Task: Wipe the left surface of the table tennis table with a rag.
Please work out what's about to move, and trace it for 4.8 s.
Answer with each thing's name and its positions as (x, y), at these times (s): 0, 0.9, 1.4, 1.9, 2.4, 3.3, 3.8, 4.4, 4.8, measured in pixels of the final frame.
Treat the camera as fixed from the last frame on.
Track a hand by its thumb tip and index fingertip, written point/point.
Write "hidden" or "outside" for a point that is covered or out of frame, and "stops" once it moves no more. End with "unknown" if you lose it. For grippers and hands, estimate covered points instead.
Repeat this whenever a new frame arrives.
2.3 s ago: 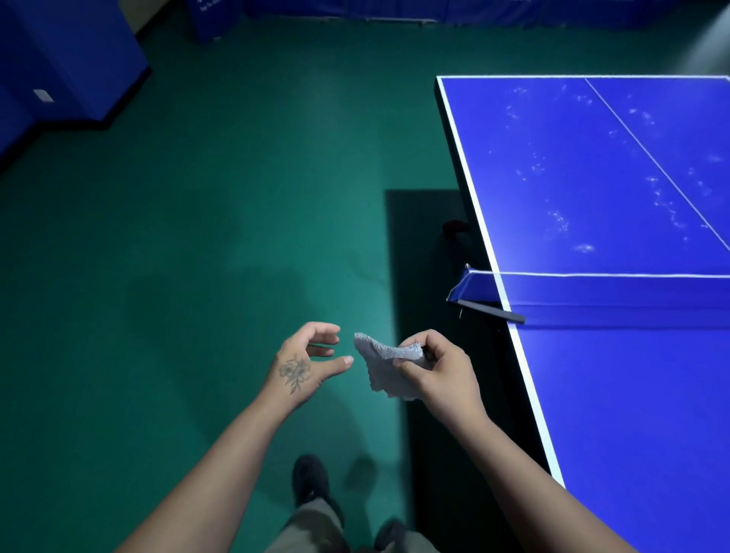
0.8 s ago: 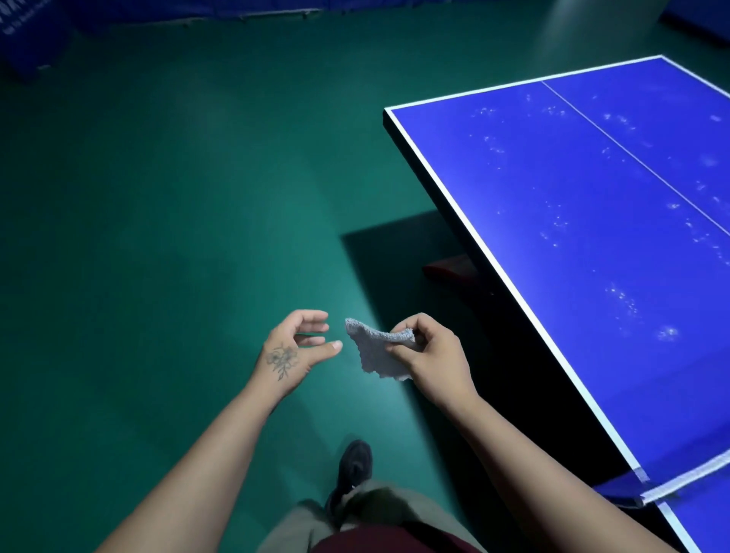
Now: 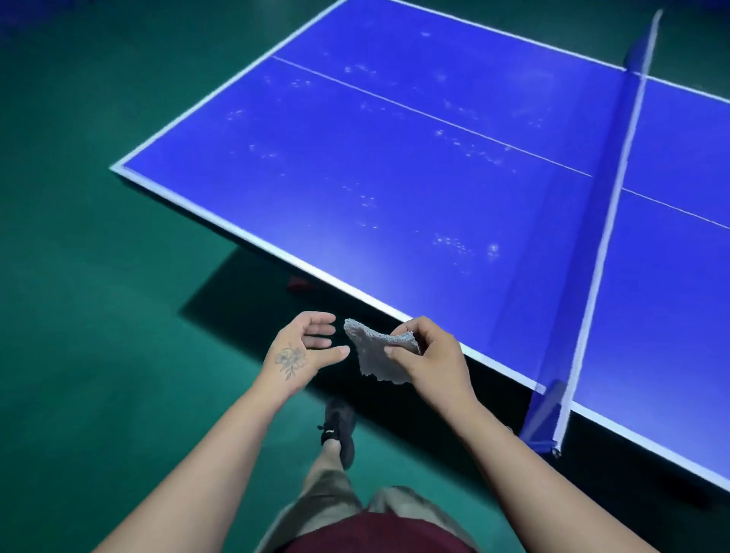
small gray rag: (379, 350) (476, 315) (486, 328) (483, 343) (518, 299) (525, 269) (502, 287) (511, 241) (539, 251)
left hand: (347, 352)/(334, 322) (454, 283)/(452, 266) (450, 286)/(442, 280) (445, 272)/(432, 253) (444, 274)/(430, 250) (462, 209)/(452, 194) (496, 203)/(485, 186) (490, 200)/(486, 187) (488, 201)/(485, 187)
right hand: (390, 349)/(396, 344) (484, 308)/(494, 303) (502, 325)/(505, 318) (483, 332)/(511, 330) (513, 284)/(540, 288) (517, 252)/(546, 257) (491, 272)/(518, 266) (502, 227)/(528, 222) (530, 235)/(556, 231)

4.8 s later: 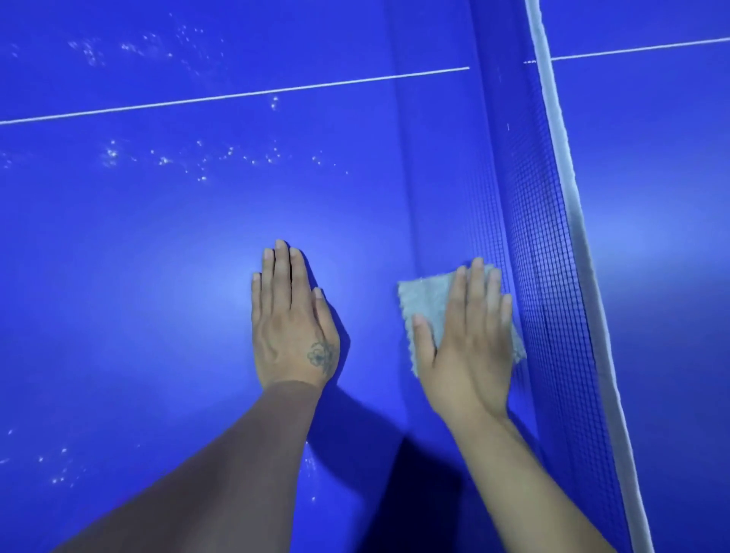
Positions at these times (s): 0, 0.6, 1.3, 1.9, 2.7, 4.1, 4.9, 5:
small gray rag: (459, 322) (397, 260) (349, 173) (414, 109) (321, 157) (297, 110) (301, 136) (339, 147)
left hand: (308, 291)/(285, 252) (310, 294)/(287, 255) (311, 294)/(288, 253) (314, 293)/(289, 253) (315, 293)/(289, 254) (330, 107)/(310, 67) (338, 129)/(315, 88) (375, 145)/(358, 103)
right hand: (427, 316)/(471, 273) (365, 259)/(398, 209) (312, 171)/(349, 125) (377, 98)/(419, 59) (415, 169)/(445, 128) (421, 168)/(445, 129) (431, 168)/(444, 128) (430, 167)/(442, 129)

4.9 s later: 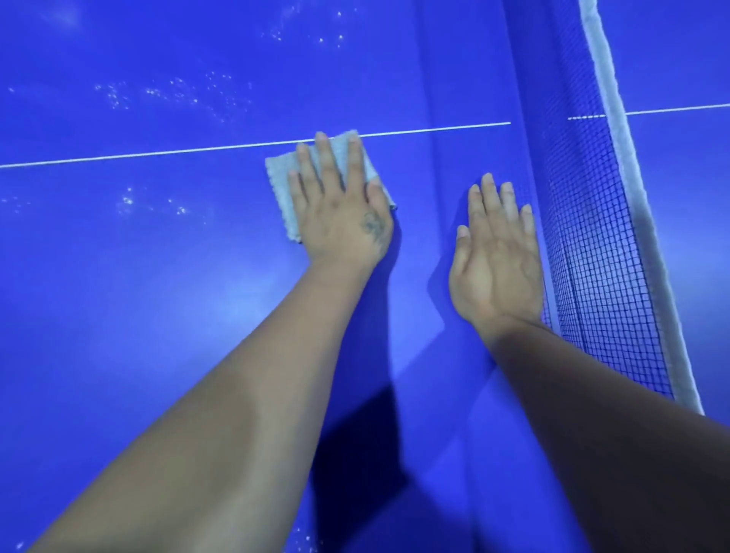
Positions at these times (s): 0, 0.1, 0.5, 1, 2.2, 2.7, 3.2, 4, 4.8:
small gray rag: (326, 187) (367, 200) (312, 358) (351, 275) (286, 437) (345, 351) (248, 463) outside outside
left hand: (368, 182)/(344, 139) (408, 202)/(391, 156) (356, 359)/(331, 308) (395, 284)/(377, 233) (328, 452)/(312, 392) (390, 369)/(373, 312) (291, 474)/(267, 416) outside/(262, 513) outside
right hand: (469, 228)/(483, 185) (468, 228)/(480, 186) (464, 251)/(471, 215) (467, 357)/(481, 309) (468, 356)/(483, 309) (464, 357)/(482, 312) (441, 508)/(480, 450) (463, 523)/(482, 463) (457, 532)/(480, 468)

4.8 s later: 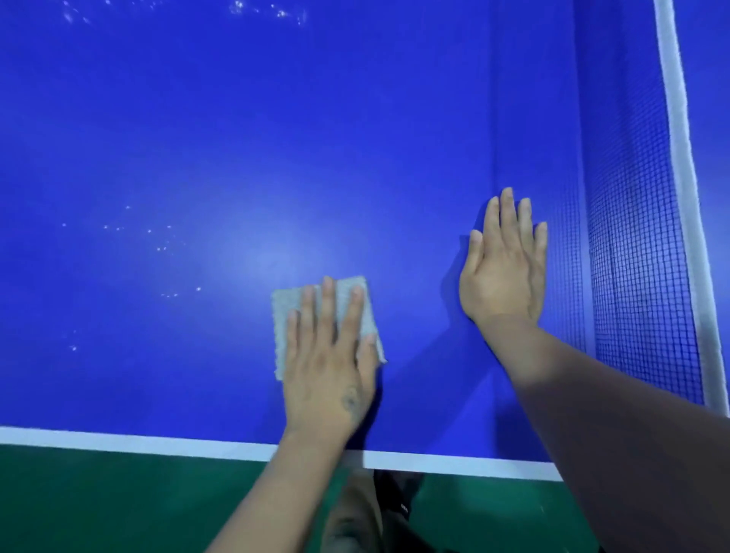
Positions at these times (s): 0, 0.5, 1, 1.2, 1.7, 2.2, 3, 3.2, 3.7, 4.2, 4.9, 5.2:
small gray rag: (325, 327) (384, 280) (253, 401) (196, 361) (229, 384) (234, 281) (271, 218) (255, 261) (250, 171) (208, 183) (233, 140) (216, 86)
left hand: (363, 338)/(349, 290) (423, 288)/(408, 244) (291, 407)/(271, 358) (233, 352)/(205, 316) (264, 395)/(254, 345) (268, 283)/(251, 241) (303, 227)/(297, 183) (286, 273)/(283, 229) (283, 171)/(271, 132) (242, 187)/(228, 150) (264, 157)/(265, 116) (249, 77)/(229, 49)
right hand: (481, 233)/(503, 200) (478, 234)/(500, 198) (381, 287)/(409, 244) (318, 277)/(347, 234) (314, 265)/(344, 224) (319, 260)/(358, 221) (330, 264)/(355, 223) (334, 266)/(354, 223) (335, 266)/(353, 222) (334, 131)/(355, 100) (335, 116)/(350, 85) (335, 116)/(350, 87)

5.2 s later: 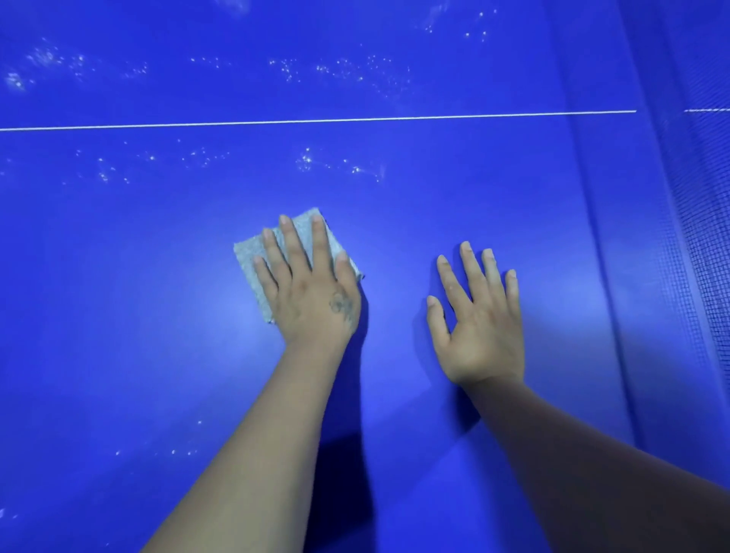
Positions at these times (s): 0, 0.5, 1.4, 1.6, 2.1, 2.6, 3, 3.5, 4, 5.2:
small gray rag: (297, 265) (329, 292) (324, 252) (296, 221) (408, 203) (369, 143) (393, 204) (319, 153) (267, 271) (234, 159)
left hand: (336, 255)/(308, 219) (364, 306)/(356, 261) (360, 264)/(349, 222) (333, 213)/(309, 180) (445, 219)/(444, 180) (408, 139)/(388, 103) (429, 221)/(429, 181) (356, 146)/(340, 113) (306, 270)/(286, 230) (272, 151)/(252, 117)
right hand: (438, 296)/(449, 258) (439, 297)/(450, 257) (441, 294)/(451, 259) (450, 238)/(488, 200) (475, 230)/(496, 197) (475, 230)/(495, 198) (475, 232)/(493, 199) (475, 231)/(493, 197) (425, 232)/(454, 206) (357, 242)/(401, 209)

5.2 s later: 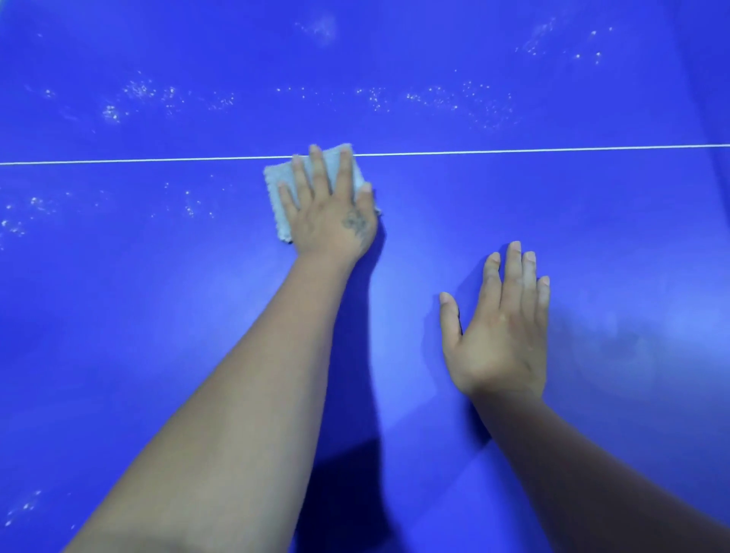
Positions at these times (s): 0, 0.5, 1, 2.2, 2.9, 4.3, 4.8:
small gray rag: (319, 194) (304, 318) (364, 260) (234, 475) (263, 520) (302, 518) (196, 502)
left hand: (360, 187)/(340, 150) (345, 333)/(337, 283) (408, 273)/(394, 228) (269, 477)/(265, 420) (304, 529)/(298, 467) (345, 538)/(337, 476) (235, 494)/(215, 438)
right hand: (455, 292)/(506, 256) (453, 291)/(505, 255) (451, 292)/(504, 255) (406, 423)/(437, 369) (408, 422)/(437, 369) (405, 440)/(440, 383) outside

